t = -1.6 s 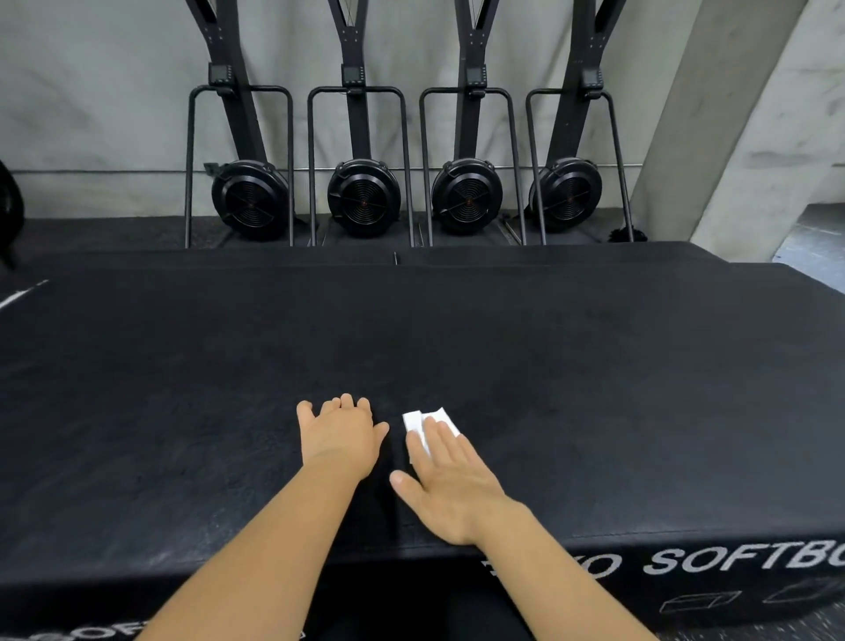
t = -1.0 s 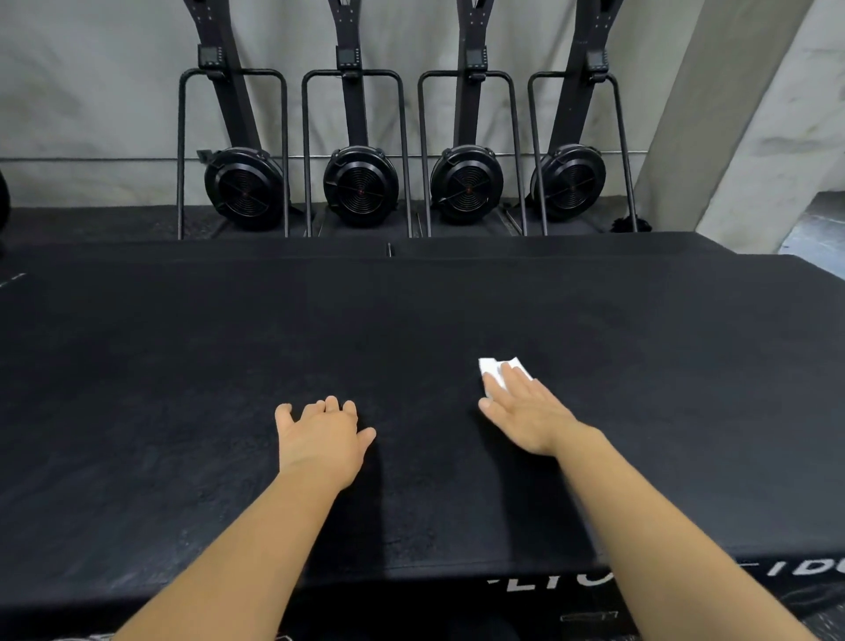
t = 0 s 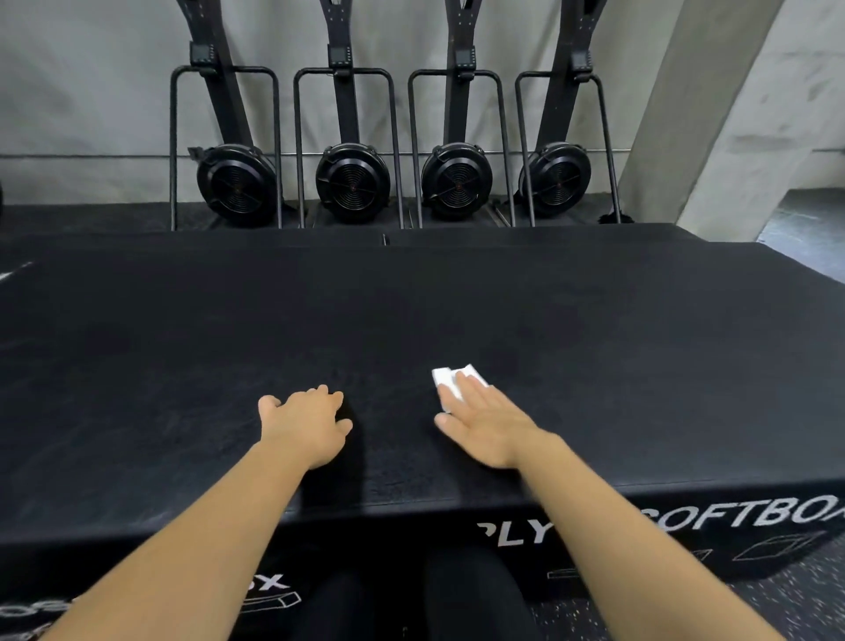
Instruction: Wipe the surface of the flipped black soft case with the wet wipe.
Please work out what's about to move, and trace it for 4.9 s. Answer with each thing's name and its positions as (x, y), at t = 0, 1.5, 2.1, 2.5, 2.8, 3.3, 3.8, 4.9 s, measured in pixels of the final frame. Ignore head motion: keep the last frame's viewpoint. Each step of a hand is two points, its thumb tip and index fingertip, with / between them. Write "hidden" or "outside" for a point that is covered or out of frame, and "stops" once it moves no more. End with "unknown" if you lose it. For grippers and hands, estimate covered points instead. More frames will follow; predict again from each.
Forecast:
white wet wipe: (458, 381) (509, 385) (412, 450) (517, 421) (400, 467) (527, 471) (439, 478) (484, 457)
left hand: (342, 411)/(337, 389) (339, 413)/(336, 391) (346, 436)/(331, 436) (350, 440)/(333, 430) (349, 441)/(334, 433) (383, 442)/(380, 435) (382, 442)/(372, 441) (414, 437)/(393, 419)
right hand: (438, 414)/(439, 385) (472, 415)/(487, 384) (390, 503)/(390, 442) (482, 459)/(495, 419) (357, 540)/(383, 465) (508, 530)/(506, 464) (413, 548)/(420, 476) (468, 509)/(462, 450)

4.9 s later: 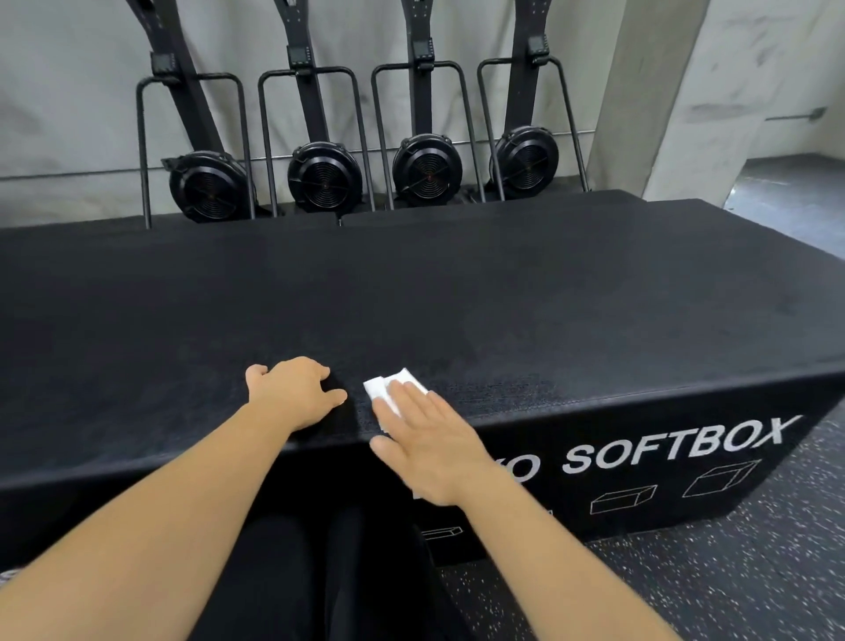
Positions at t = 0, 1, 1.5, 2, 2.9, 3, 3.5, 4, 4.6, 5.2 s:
white wet wipe: (395, 389) (418, 361) (502, 341) (410, 351) (412, 337) (452, 328) (476, 325) (444, 325) (431, 325) (505, 296)
left hand: (340, 382)/(324, 371) (341, 381)/(323, 379) (343, 381)/(326, 377) (344, 383)/(325, 383) (342, 385)/(326, 358) (341, 384)/(333, 352) (340, 384)/(338, 352) stops
right hand: (377, 432)/(378, 386) (394, 393)/(398, 370) (459, 361)/(487, 336) (396, 381)/(398, 371) (395, 368)/(397, 344) (432, 354)/(434, 332) (435, 345)/(463, 321) (428, 348)/(429, 339) (396, 349)/(417, 322) (491, 318)/(493, 314)

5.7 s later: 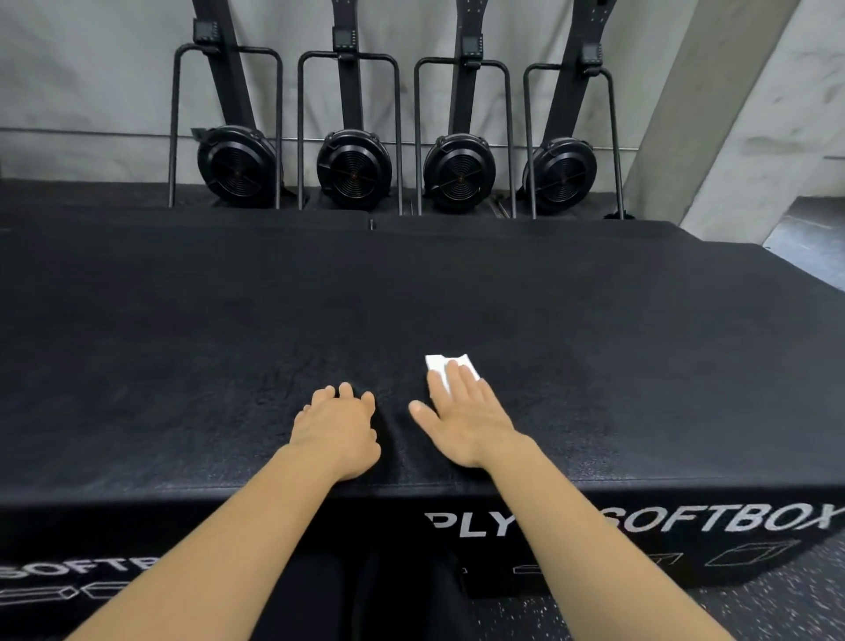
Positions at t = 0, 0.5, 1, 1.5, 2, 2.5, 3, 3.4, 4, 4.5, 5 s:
white wet wipe: (452, 369) (536, 335) (462, 363) (529, 326) (478, 328) (525, 309) (477, 316) (482, 303) (483, 306) (486, 291) (501, 294)
left hand: (369, 426)/(367, 390) (369, 425)/(366, 391) (367, 417)/(369, 418) (421, 355)/(406, 332) (431, 357)/(418, 319) stops
right hand: (416, 403)/(433, 365) (522, 357)/(523, 349) (427, 392)/(442, 359) (509, 346)/(508, 334) (449, 352)/(462, 327) (512, 328)/(510, 321) (446, 337)/(463, 314) (469, 321)/(468, 315) (456, 323)/(467, 306) (477, 310)/(475, 302) (476, 312)/(485, 296)

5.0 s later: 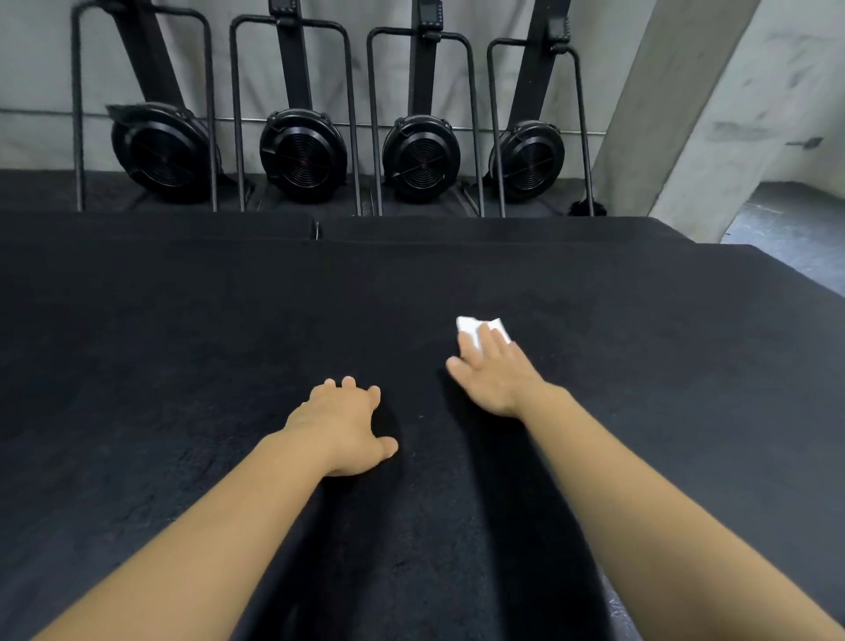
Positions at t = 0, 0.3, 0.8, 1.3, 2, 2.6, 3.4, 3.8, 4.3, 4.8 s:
white wet wipe: (482, 332) (414, 351) (514, 295) (422, 320) (499, 286) (460, 279) (409, 285) (498, 257) (405, 281) (488, 251)
left hand: (395, 439)/(378, 380) (375, 348)/(353, 319) (392, 312)/(369, 291) (386, 313)/(369, 291) (391, 312)/(371, 292) (388, 313)/(370, 292) (387, 314)/(371, 293) (391, 313)/(373, 291) (388, 310)/(371, 286) (406, 278)/(393, 254)
right hand: (451, 359)/(461, 332) (392, 391)/(395, 352) (495, 318)/(495, 300) (401, 355)/(407, 318) (469, 303)/(481, 296) (448, 295)/(442, 277) (399, 302)/(396, 300) (481, 269)/(484, 269) (388, 299)/(391, 287) (475, 261)/(474, 254)

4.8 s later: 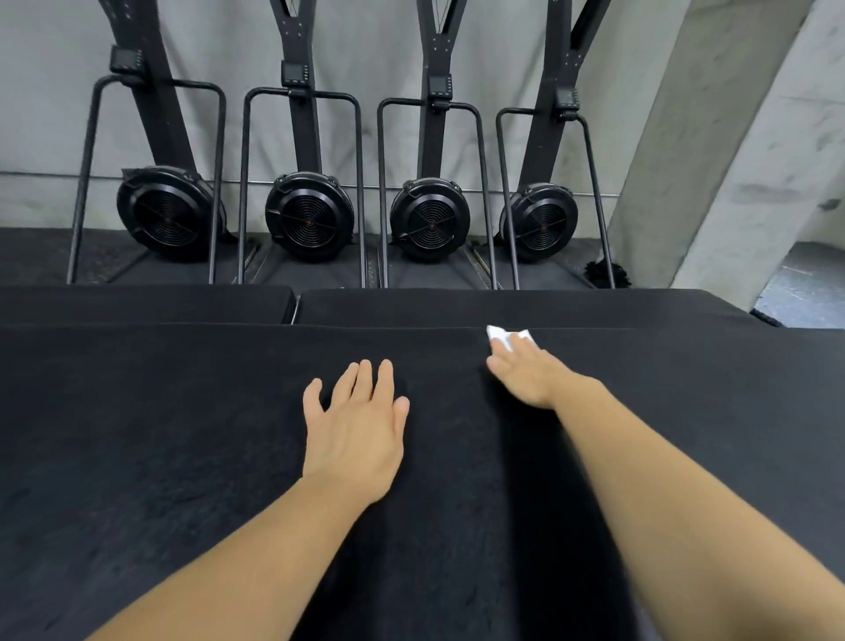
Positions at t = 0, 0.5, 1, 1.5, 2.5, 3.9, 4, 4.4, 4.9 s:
white wet wipe: (510, 340) (423, 359) (493, 321) (445, 364) (462, 401) (542, 336) (566, 327) (569, 338) (545, 356)
left hand: (395, 391)/(381, 352) (401, 398)/(382, 354) (400, 400)/(380, 353) (398, 397)/(379, 355) (397, 397)/(378, 358) (495, 398)/(466, 349) stops
right hand: (493, 355)/(491, 342) (404, 379)/(410, 392) (484, 333)/(482, 313) (426, 395)/(425, 366) (449, 443)/(436, 399) (533, 354)/(525, 345) (555, 341)/(547, 330) (550, 355)/(547, 335) (541, 374)/(522, 345)

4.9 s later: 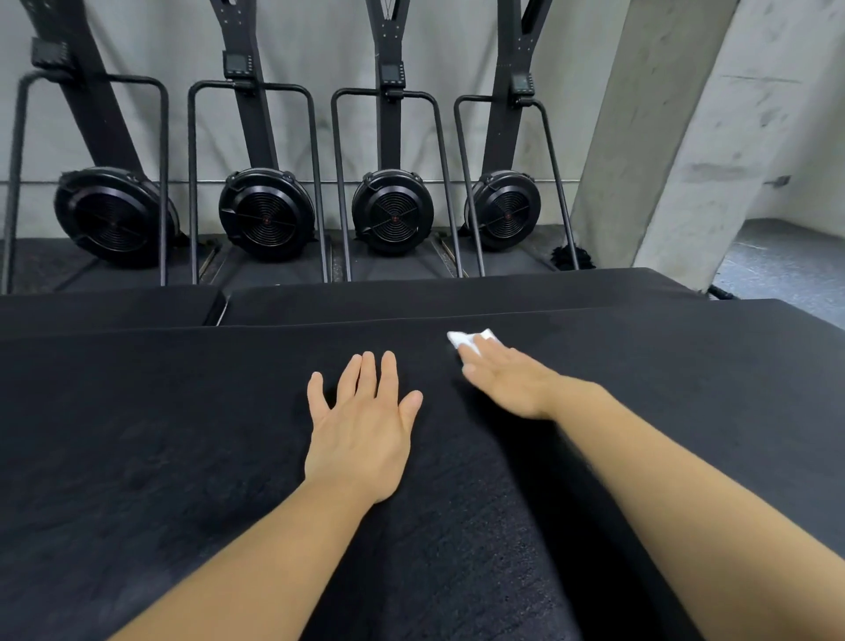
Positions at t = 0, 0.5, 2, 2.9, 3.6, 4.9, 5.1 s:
white wet wipe: (473, 342) (505, 344) (445, 437) (458, 464) (544, 416) (495, 540) (465, 571)
left hand: (409, 390)/(384, 345) (409, 389)/(384, 346) (380, 479)/(344, 422) (392, 479)/(357, 417) (390, 475)/(354, 417) (385, 495)/(344, 429) (378, 557)/(339, 470)
right hand: (467, 362)/(452, 333) (484, 370)/(485, 364) (436, 486)/(427, 438) (433, 526)/(430, 453) (510, 455)/(514, 414) (454, 635)/(454, 524) outside/(436, 560)

